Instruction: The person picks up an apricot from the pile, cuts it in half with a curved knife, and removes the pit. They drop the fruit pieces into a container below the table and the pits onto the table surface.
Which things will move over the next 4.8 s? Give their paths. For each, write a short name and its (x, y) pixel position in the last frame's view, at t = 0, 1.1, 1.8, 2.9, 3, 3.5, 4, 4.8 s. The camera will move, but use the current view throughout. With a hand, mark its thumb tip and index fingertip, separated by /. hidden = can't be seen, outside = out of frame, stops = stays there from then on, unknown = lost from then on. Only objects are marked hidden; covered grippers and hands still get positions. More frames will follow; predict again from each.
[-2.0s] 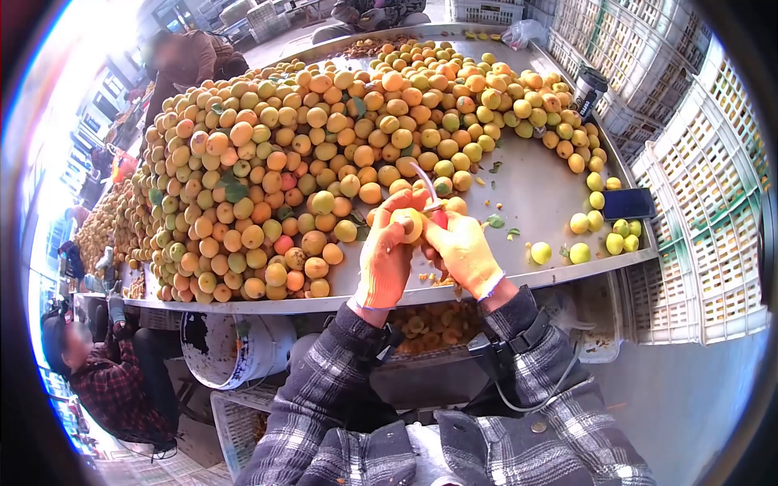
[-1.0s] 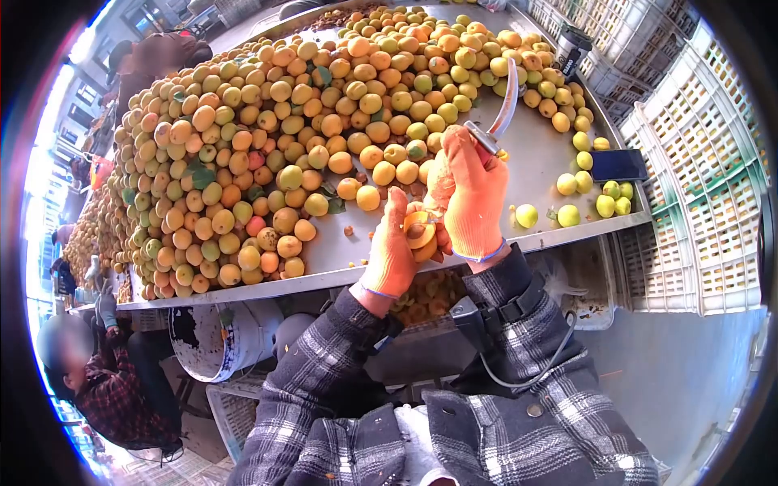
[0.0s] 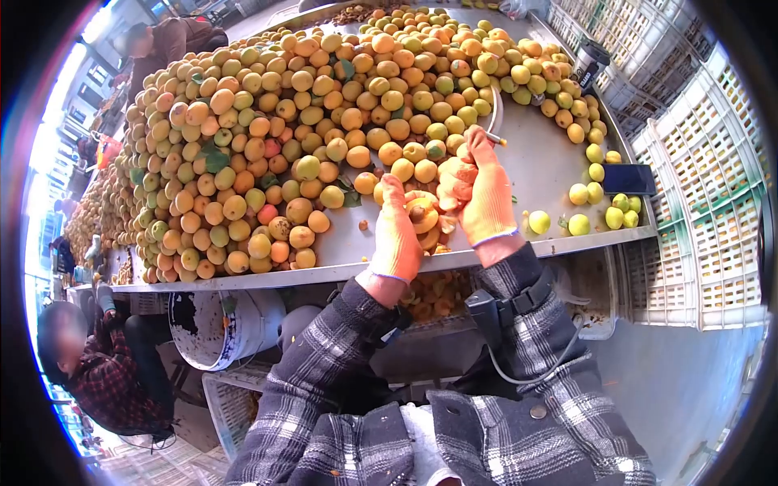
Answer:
curved knife with red handle: (490, 134) (426, 156) (412, 169) (420, 166) (420, 168) (416, 174) (418, 172) (411, 177)
yellow-orange apricot: (381, 193) (381, 193) (392, 213) (387, 184) (391, 180) (391, 187) stops
left hand: (378, 173)/(424, 195) (429, 257)/(428, 243) (391, 218)/(391, 195) (374, 180)/(389, 158) (369, 177)/(391, 152) (379, 183)/(401, 170) (375, 182)/(405, 167) (396, 184)/(396, 167)
right hand: (479, 125)/(474, 162) (426, 175)/(440, 169) (416, 189)/(426, 177) (422, 182)/(414, 196) (426, 176)/(420, 197) (416, 186)/(419, 189) (422, 179)/(411, 206) (422, 178)/(411, 212)

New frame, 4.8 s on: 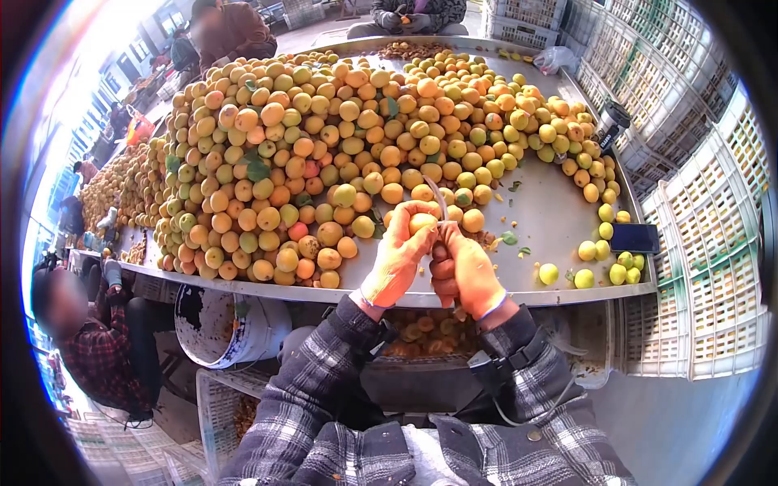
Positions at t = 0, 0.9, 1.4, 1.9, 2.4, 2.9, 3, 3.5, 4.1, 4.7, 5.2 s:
curved knife with red handle: (445, 221) (439, 234) (439, 229) (437, 234) (445, 233) (438, 236) (438, 237) (431, 245) (462, 215) (519, 200) (530, 203)
yellow-orange apricot: (423, 226) (416, 219) (426, 218) (423, 220) (426, 219) (423, 220) (422, 222) (420, 220) (442, 237) (452, 270) (469, 274)
left hand: (433, 226)/(433, 211) (406, 208)/(424, 192) (405, 201)/(438, 206) (405, 202)/(438, 208) (435, 227)/(436, 203) (426, 214)/(433, 206) (435, 220)/(433, 205) (421, 227)/(428, 202) (437, 230)/(442, 221) (424, 226)/(457, 252) (446, 242)/(470, 258)
right hand: (454, 223)/(440, 252) (433, 243)/(440, 252) (436, 240)/(448, 241) (434, 244)/(445, 246) (440, 242)/(447, 249) (436, 247)/(446, 243) (434, 246)/(443, 247) (434, 246)/(433, 274) (449, 228)/(461, 223) (501, 197)/(487, 214) (515, 197)/(498, 200)

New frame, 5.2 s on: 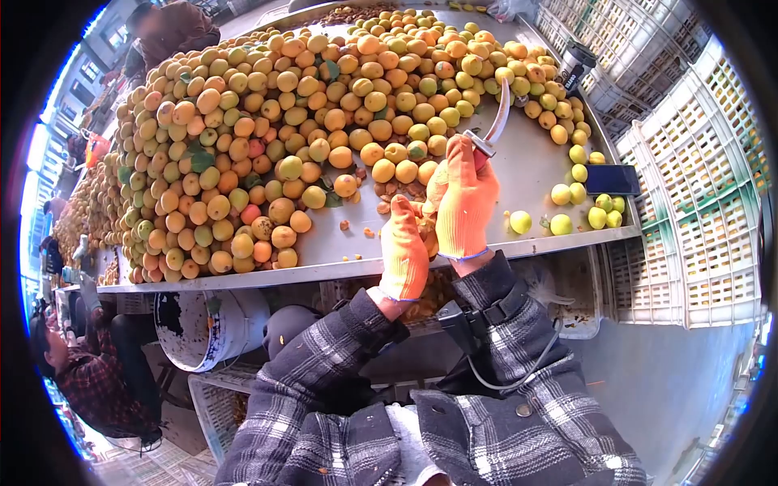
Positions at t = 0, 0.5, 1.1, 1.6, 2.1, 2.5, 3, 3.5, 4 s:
curved knife with red handle: (483, 143) (479, 155) (410, 172) (431, 161) (441, 151) (410, 163) (470, 140) (420, 171) (388, 204)
yellow-orange apricot: (425, 231) (419, 227) (397, 203) (408, 247) hidden hidden hidden hidden hidden
left hand: (397, 199)/(427, 213) (385, 196)/(418, 210) (356, 167)/(406, 185) (417, 212)/(416, 221) (426, 304)/(427, 304) (392, 279)/(397, 291) (374, 154)/(365, 143) (315, 88)/(322, 86) (295, 66)/(302, 62)
right hand: (464, 138)/(445, 145) (469, 143)/(462, 175) (400, 189)/(410, 180) (420, 172)/(433, 168) (427, 163)/(445, 167) (398, 182)/(414, 188) (457, 148)/(464, 156) (397, 184)/(397, 193) (366, 224)/(364, 240)

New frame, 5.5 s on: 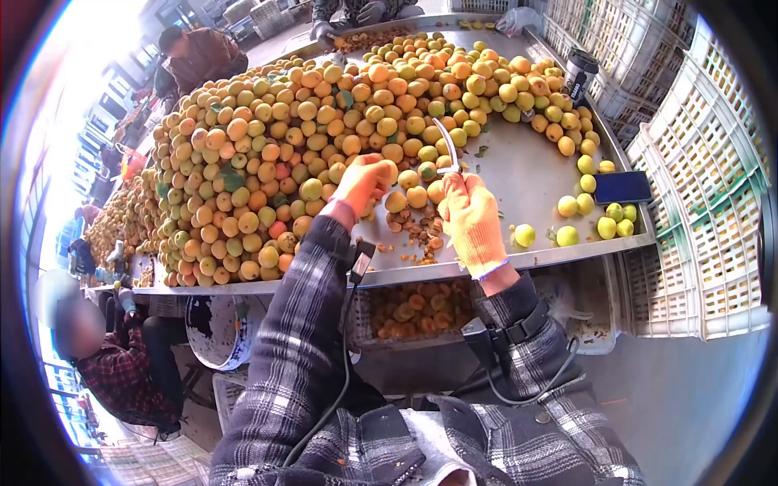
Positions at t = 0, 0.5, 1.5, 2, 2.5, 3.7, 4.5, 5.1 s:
curved knife with red handle: (452, 168) (398, 190) (389, 205) (377, 206) (394, 213) (399, 211) (394, 209) (407, 191)
yellow-orange apricot: (388, 173) (365, 200) (364, 208) (366, 202) (370, 202) stops
left hand: (386, 164)/(386, 160) (362, 204)/(364, 185) (368, 203)/(375, 197) (344, 187)/(367, 185) (351, 186)/(373, 179) (374, 189)/(385, 183) (381, 194)/(381, 179) (370, 198)/(379, 186)
right hand: (449, 177)/(444, 191) (401, 199)/(399, 215) (383, 213)/(393, 219) (389, 200)/(384, 234) (387, 219)/(400, 225) (393, 219)/(409, 219) (386, 217)/(396, 226) (395, 206)/(409, 200)

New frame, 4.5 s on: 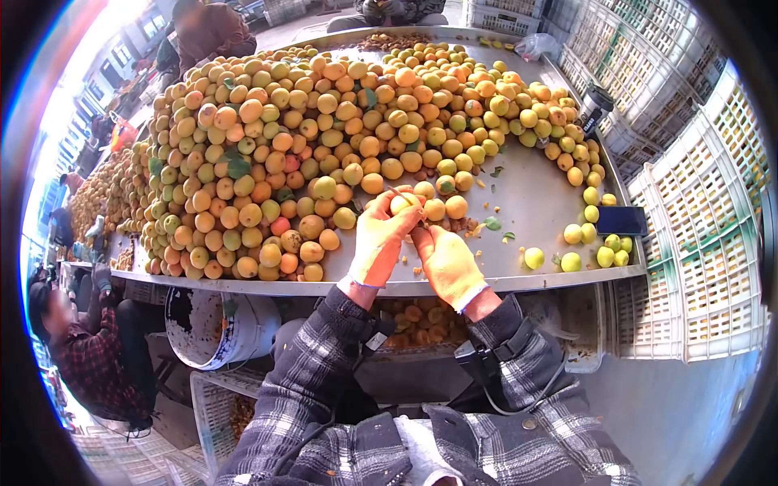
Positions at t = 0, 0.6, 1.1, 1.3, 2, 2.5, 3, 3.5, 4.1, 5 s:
curved knife with red handle: (423, 221) (443, 205) (439, 201) (422, 211) (515, 181) (506, 187) (466, 172) (455, 192) (468, 189) (519, 171)
yellow-orange apricot: (405, 207) (406, 210) (405, 218) (400, 220) (446, 250) (445, 249) (422, 232) hidden hidden hidden
left hand: (416, 205)/(412, 188) (398, 207)/(407, 195) (391, 206)/(408, 191) (387, 206)/(407, 197) (424, 228)/(446, 235) (423, 224)/(446, 234) (388, 198)/(432, 215) (457, 277)/(454, 280) (387, 227)/(373, 222) (366, 203)/(401, 180)
right hand: (416, 229)/(421, 238) (431, 220)/(442, 214) (432, 213)/(439, 207) (418, 224)/(431, 218) (494, 171)/(483, 181) (493, 175)/(487, 196) (446, 184)/(445, 196) (448, 203)/(463, 197) (460, 198)/(473, 196) (523, 176)/(501, 185)

